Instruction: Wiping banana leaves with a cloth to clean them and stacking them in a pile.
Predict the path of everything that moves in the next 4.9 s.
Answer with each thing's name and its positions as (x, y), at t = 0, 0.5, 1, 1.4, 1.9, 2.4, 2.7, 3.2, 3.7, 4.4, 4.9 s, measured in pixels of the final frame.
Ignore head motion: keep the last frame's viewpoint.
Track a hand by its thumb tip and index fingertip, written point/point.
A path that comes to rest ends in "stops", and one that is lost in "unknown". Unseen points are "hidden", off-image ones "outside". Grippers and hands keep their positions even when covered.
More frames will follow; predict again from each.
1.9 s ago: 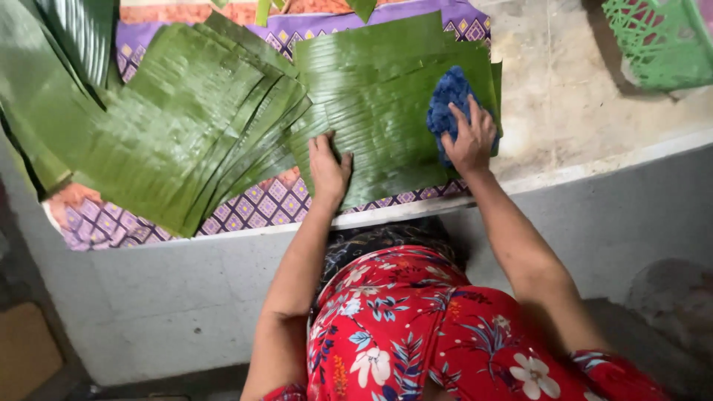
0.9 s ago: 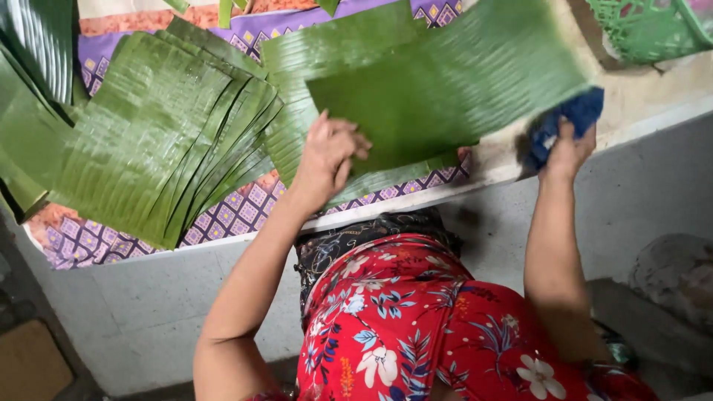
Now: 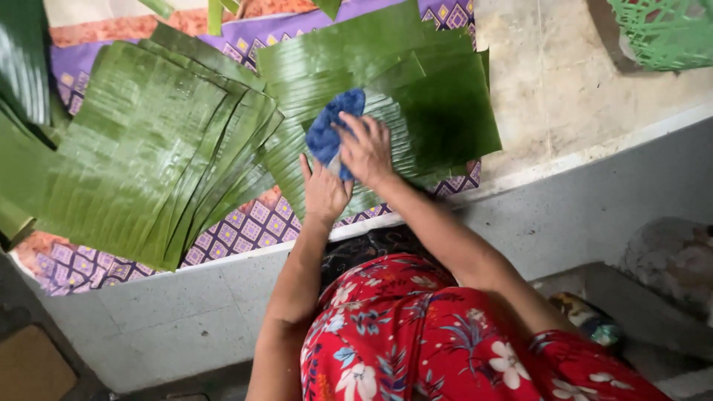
blue cloth: (335, 129) (472, 82) (409, 129) (487, 83) (369, 126) (313, 125) (364, 158) (381, 138) (372, 113) (458, 77) (494, 133)
left hand: (355, 179)/(343, 153) (355, 170)/(336, 138) (355, 167)/(337, 136) (356, 164)/(338, 133) (422, 157)/(417, 116) (336, 128)/(323, 109) (386, 184)/(393, 159) (332, 129)/(320, 103) (368, 163)/(348, 131) (371, 162)/(370, 133) (329, 120)/(321, 102)
right hand: (342, 145)/(335, 126) (498, 62)/(496, 67) (418, 129)/(425, 135) (513, 70)/(511, 83) (436, 120)/(435, 93) (437, 117)/(436, 92) (440, 118)/(437, 92) (481, 91)/(476, 71) (374, 143)/(369, 125) (469, 105)/(474, 79) (511, 127)/(525, 119)

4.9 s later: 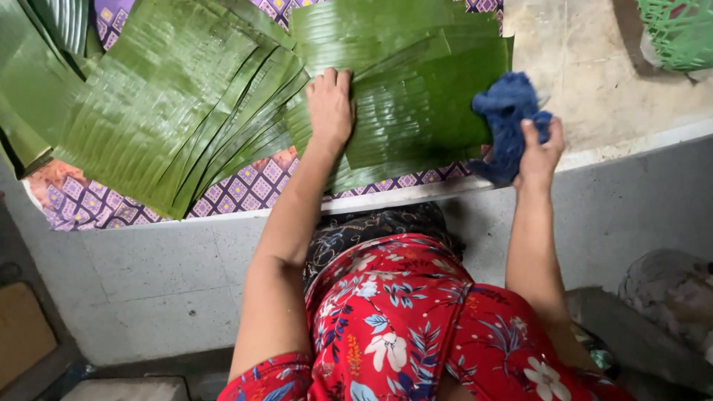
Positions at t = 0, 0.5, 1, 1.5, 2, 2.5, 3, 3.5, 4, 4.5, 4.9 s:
blue cloth: (509, 125) (359, 126) (289, 122) (456, 104) (355, 86) (467, 7) (478, 70) (530, 126) (571, 128) (410, 97) (478, 25)
cut banana leaf sheet: (426, 102) (207, 85) (154, 114) (165, 106) stops
cut banana leaf sheet: hidden (405, 112) (405, 112) (405, 112) (405, 112) (405, 112) (405, 112) (427, 92) (458, 64) (427, 71) (427, 71)
left hand: (353, 94)/(348, 76) (203, 73)/(210, 61) (157, 202)/(156, 189) (367, 170)/(357, 133) (366, 166)/(357, 135) (363, 156)/(356, 125) (365, 159)/(356, 130) (355, 91)/(350, 74) (370, 100)/(394, 114) (374, 152)/(362, 118) (371, 158)/(359, 123)
right hand: (527, 120)/(541, 114) (350, 105)/(355, 85) (286, 99)/(285, 90) (469, 73)/(476, 61) (330, 111)/(329, 90) (464, 10)/outside (475, 88)/(476, 69) (549, 115)/(557, 100) (597, 118)/(610, 97) (397, 105)/(400, 68) (451, 37)/(449, 14)

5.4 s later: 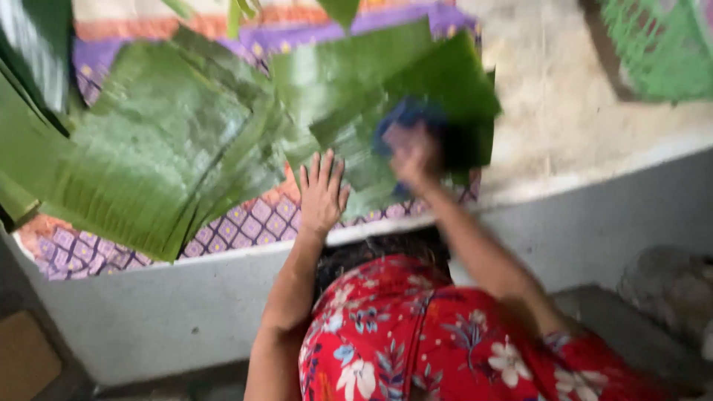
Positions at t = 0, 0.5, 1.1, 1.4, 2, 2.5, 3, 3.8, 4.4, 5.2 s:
blue cloth: (405, 134) (351, 128) (369, 153) (522, 115) (522, 192) (445, 196) (436, 196) (451, 164) (428, 59) (507, 99)
cut banana leaf sheet: (405, 114) (405, 114) (405, 114) (405, 114) (421, 118) (423, 113) (313, 122) (140, 137) stops
left hand: (350, 191)/(343, 168) (357, 191)/(343, 168) (358, 190)/(345, 170) (349, 168)/(337, 153) (336, 129)/(330, 110) (341, 109)/(338, 104) unknown
right hand: (398, 156)/(387, 138) (337, 157)/(335, 138) (371, 171)/(367, 156) (513, 105)/(522, 87) (526, 173)/(535, 163) (437, 189)/(443, 168) (426, 183)/(431, 164) (446, 148)/(467, 125) (419, 65)/(416, 60) (496, 92)/(509, 78)

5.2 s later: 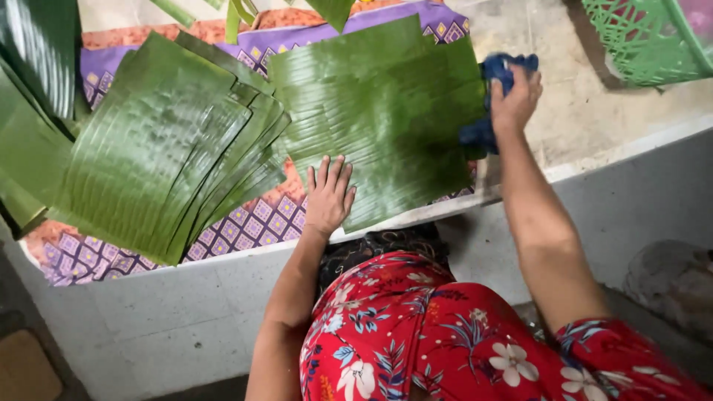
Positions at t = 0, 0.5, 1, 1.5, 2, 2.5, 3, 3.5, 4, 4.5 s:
blue cloth: (498, 95) (423, 69) (506, 135) (555, 154) (469, 124) (465, 65) (426, 137) (343, 134) (396, 100) (514, 123)
cut banana leaf sheet: (403, 138) (403, 138) (403, 138) (474, 111) (404, 131) stops
left hand: (357, 189)/(353, 166) (356, 190)/(351, 167) (348, 126)/(330, 93) (370, 149)/(383, 160) (345, 182)/(336, 156) (348, 186)/(343, 161) (352, 190)/(340, 163) (351, 187)/(338, 165) (353, 185)/(341, 160) (360, 158)/(348, 137)
right hand: (487, 88)/(498, 74) (413, 83)/(410, 62) (520, 109)/(530, 103) (581, 132)/(596, 128) (464, 114)/(487, 103) (450, 81)/(455, 61) (414, 151)/(411, 142) (342, 149)/(328, 136) (398, 114)/(391, 108) (520, 107)/(525, 95)

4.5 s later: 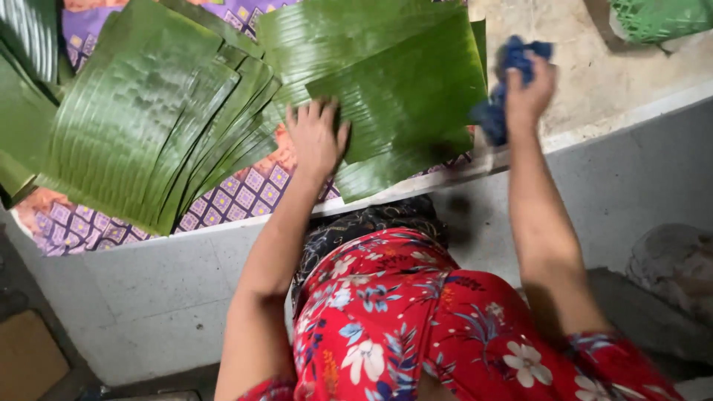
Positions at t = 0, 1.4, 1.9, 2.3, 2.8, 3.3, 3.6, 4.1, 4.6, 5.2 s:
blue cloth: (508, 87) (464, 123) (425, 129) (458, 146) (334, 96) (429, 23) (415, 104) (365, 140) (363, 108) (378, 59)
cut banana leaf sheet: (399, 89) hidden (152, 151) (137, 127) stops
right hand: (514, 69)/(520, 56) (466, 105)/(474, 97) (422, 114)/(428, 102) (460, 128)/(488, 107) (313, 99)/(318, 94) (427, 37)/(422, 31) (408, 131)/(398, 115) (360, 172)/(351, 152) (357, 140)/(346, 119) (378, 83)/(365, 77)

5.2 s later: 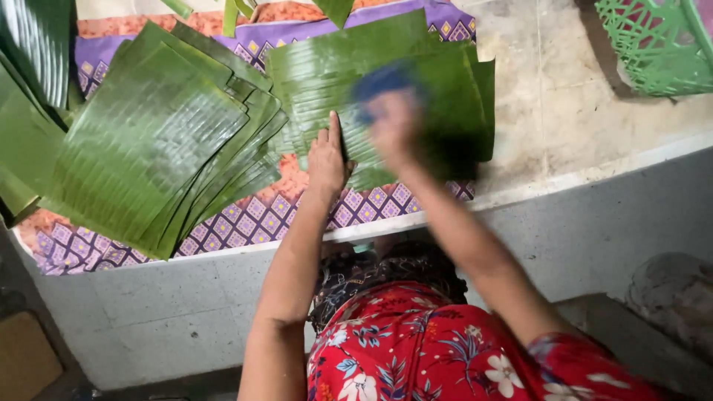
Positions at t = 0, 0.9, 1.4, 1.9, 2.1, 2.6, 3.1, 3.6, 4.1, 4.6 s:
blue cloth: (385, 94) (573, 174) (508, 111) (360, 103) (478, 69) (423, 116) (360, 166) (359, 102) (434, 85) (553, 133)
cut banana leaf sheet: (410, 116) (458, 81) (394, 129) (401, 128) (401, 128) (401, 128) (401, 128) (401, 128) (401, 128) (410, 129)
left hand: (355, 163)/(330, 112) (363, 89)/(370, 89) (349, 186)/(340, 165) (349, 176)/(336, 152) (348, 171)/(334, 141) (344, 174)/(333, 144) (328, 148)/(328, 127) (330, 145)/(325, 121) (336, 143)/(329, 107) (337, 107)/(341, 96)
right hand: (384, 116)/(372, 110) (582, 165)/(594, 157) (492, 128)/(534, 109) (367, 122)/(366, 119) (469, 81)/(483, 68) (417, 135)/(426, 130) (372, 178)/(374, 168) (364, 129)/(363, 111) (426, 114)/(430, 99) (555, 136)/(573, 123)

